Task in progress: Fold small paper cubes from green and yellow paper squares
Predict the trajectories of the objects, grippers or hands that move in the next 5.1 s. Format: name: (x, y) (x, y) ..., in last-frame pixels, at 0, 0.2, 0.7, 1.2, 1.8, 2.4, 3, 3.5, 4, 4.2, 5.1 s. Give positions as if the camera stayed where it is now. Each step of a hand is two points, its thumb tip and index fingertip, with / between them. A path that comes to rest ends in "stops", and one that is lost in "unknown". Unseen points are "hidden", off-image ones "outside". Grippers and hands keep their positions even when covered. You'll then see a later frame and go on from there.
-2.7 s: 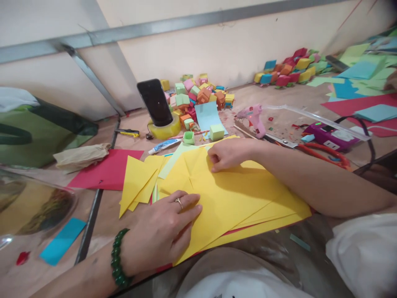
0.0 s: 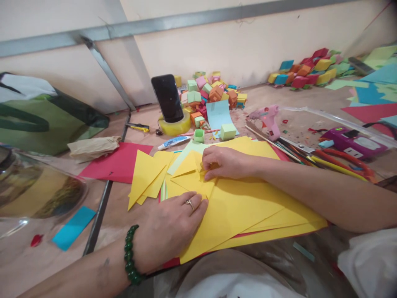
folded yellow paper square: (192, 177) (192, 177) (192, 177) (193, 176) (194, 175) (195, 172) (196, 172) (196, 173) (196, 173) (196, 172) (198, 169)
left hand: (194, 213)/(204, 208) (193, 212)/(204, 209) (195, 214)/(208, 207) (196, 215)/(207, 206) (199, 212)/(212, 202) (197, 213)/(212, 202) (195, 211)/(213, 201) (195, 211)/(212, 202) (196, 210)/(213, 201) (195, 211)/(212, 201) (211, 216)/(216, 188)
right hand: (204, 178)/(209, 175) (204, 177)/(209, 175) (205, 178)/(208, 174) (204, 176)/(207, 174) (210, 181)/(198, 154) (212, 164)/(217, 167) (210, 159)/(215, 164) (212, 165)/(220, 166) (209, 170)/(215, 163) (214, 172)/(216, 162) (218, 161)/(220, 161)

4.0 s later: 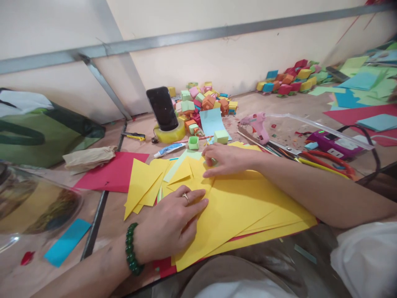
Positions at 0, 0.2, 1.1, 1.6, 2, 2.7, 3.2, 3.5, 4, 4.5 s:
folded yellow paper square: (191, 179) (191, 178) (193, 176) (196, 169) (196, 169) (196, 169) (195, 171) (195, 177) (192, 179) (193, 181)
left hand: (192, 216)/(208, 206) (191, 216)/(208, 206) (207, 221)/(211, 193) (216, 207)/(212, 180) (216, 204)/(216, 184) (220, 205)/(216, 179) (224, 220)/(216, 183) (221, 238)/(209, 197) (220, 257)/(206, 207) (228, 268)/(211, 215)
right hand: (204, 176)/(210, 168) (209, 178)/(210, 167) (212, 166)/(214, 166) (215, 167)/(213, 164) (215, 165)/(213, 163) (214, 170)/(211, 161) (215, 172)/(210, 160) (218, 169)/(210, 159) (215, 176)/(208, 162) (216, 173)/(204, 159)

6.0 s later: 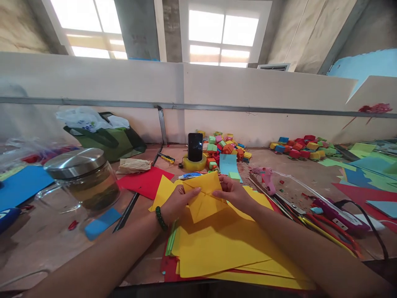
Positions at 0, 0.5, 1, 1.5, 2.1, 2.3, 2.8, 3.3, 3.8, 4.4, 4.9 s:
folded yellow paper square: (205, 196) (211, 201) (217, 198) (211, 201) (216, 207) (214, 207) (214, 206) (215, 208) (217, 205) (216, 204) (222, 205)
left hand: (204, 188)/(206, 188) (203, 189)/(203, 199) (207, 193)/(203, 199) (204, 194)/(199, 182) (212, 216)/(213, 214) (215, 214)/(213, 208) (215, 220)/(211, 209) (216, 223)/(212, 206) (212, 217)/(216, 220) (213, 221)/(215, 224) (219, 224)/(224, 211)
right hand: (213, 194)/(211, 184) (215, 190)/(214, 181) (225, 176)/(218, 171) (221, 202)/(212, 185) (222, 210)/(219, 206) (222, 216)/(219, 205) (225, 221)/(218, 204) (225, 221)/(216, 203) (223, 191)/(222, 191) (226, 191)/(227, 192) (224, 198)/(231, 199)

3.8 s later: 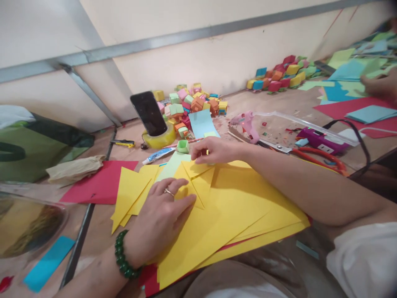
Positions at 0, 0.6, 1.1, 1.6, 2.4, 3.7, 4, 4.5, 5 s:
folded yellow paper square: (192, 182) (192, 181) (197, 182) (173, 187) (191, 182) (186, 184) stops
left hand: (187, 202)/(194, 201) (188, 206)/(195, 205) (196, 207)/(199, 189) (168, 177)/(168, 172) (176, 194)/(185, 194) (179, 219)/(189, 220) (179, 217)/(191, 217) (182, 216)/(192, 217) (186, 216)/(198, 219)
right hand: (196, 162)/(196, 163) (202, 160)/(203, 160) (199, 171)/(208, 168) (186, 181)/(202, 174) (206, 175)/(213, 168) (196, 188)/(203, 180) (196, 188)/(203, 181) (196, 188)/(203, 181) (196, 188)/(195, 178)

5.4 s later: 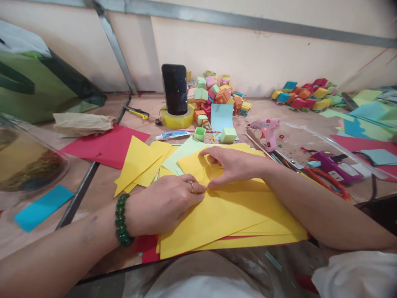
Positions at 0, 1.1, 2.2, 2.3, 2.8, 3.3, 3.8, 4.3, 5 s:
folded yellow paper square: (199, 171) (204, 171) (205, 168) (204, 167) (205, 167) (204, 166) (206, 159) (206, 163) (206, 168)
left hand: (197, 201)/(200, 207) (193, 201)/(203, 207) (194, 206)/(208, 200) (201, 209)/(212, 196) (207, 212)/(213, 195) (212, 213)/(214, 192) (234, 202)/(225, 181) (236, 223)/(222, 186) (218, 248)/(207, 209)
right hand: (208, 188)/(200, 158) (223, 176)/(212, 144) (228, 173)/(212, 145) (228, 172)/(212, 146) (228, 173)/(212, 142) (225, 168)/(214, 143) (225, 170)/(213, 144) (227, 173)/(213, 141) (223, 179)/(212, 141)

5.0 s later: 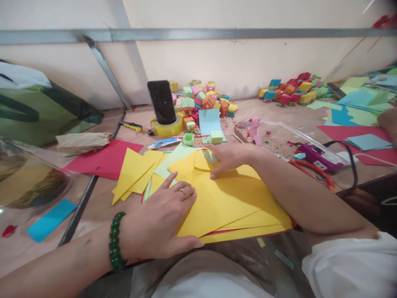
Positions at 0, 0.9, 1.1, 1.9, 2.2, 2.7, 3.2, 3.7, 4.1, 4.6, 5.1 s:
folded yellow paper square: (194, 171) (192, 171) (192, 172) (193, 169) (180, 153) (168, 168) (168, 155) (166, 153) (170, 154) (169, 157) (170, 161)
left hand: (204, 242)/(195, 209) (195, 231)/(198, 198) (193, 228)/(197, 201) (188, 216)/(194, 197) (160, 167)/(156, 141) (166, 172)/(175, 166) (150, 165)/(159, 145) (163, 170)/(165, 169) (161, 165)/(151, 142) (161, 166)/(166, 159) (162, 165)/(168, 163)
right hand: (211, 180)/(201, 146) (201, 181)/(197, 147) (203, 183)/(196, 147) (206, 170)/(198, 146) (194, 162)/(189, 159) (184, 162)/(181, 143) (183, 167)/(176, 165) (179, 160)/(183, 162) (179, 158)/(187, 134) (181, 158)/(181, 152) (178, 159)/(182, 159)

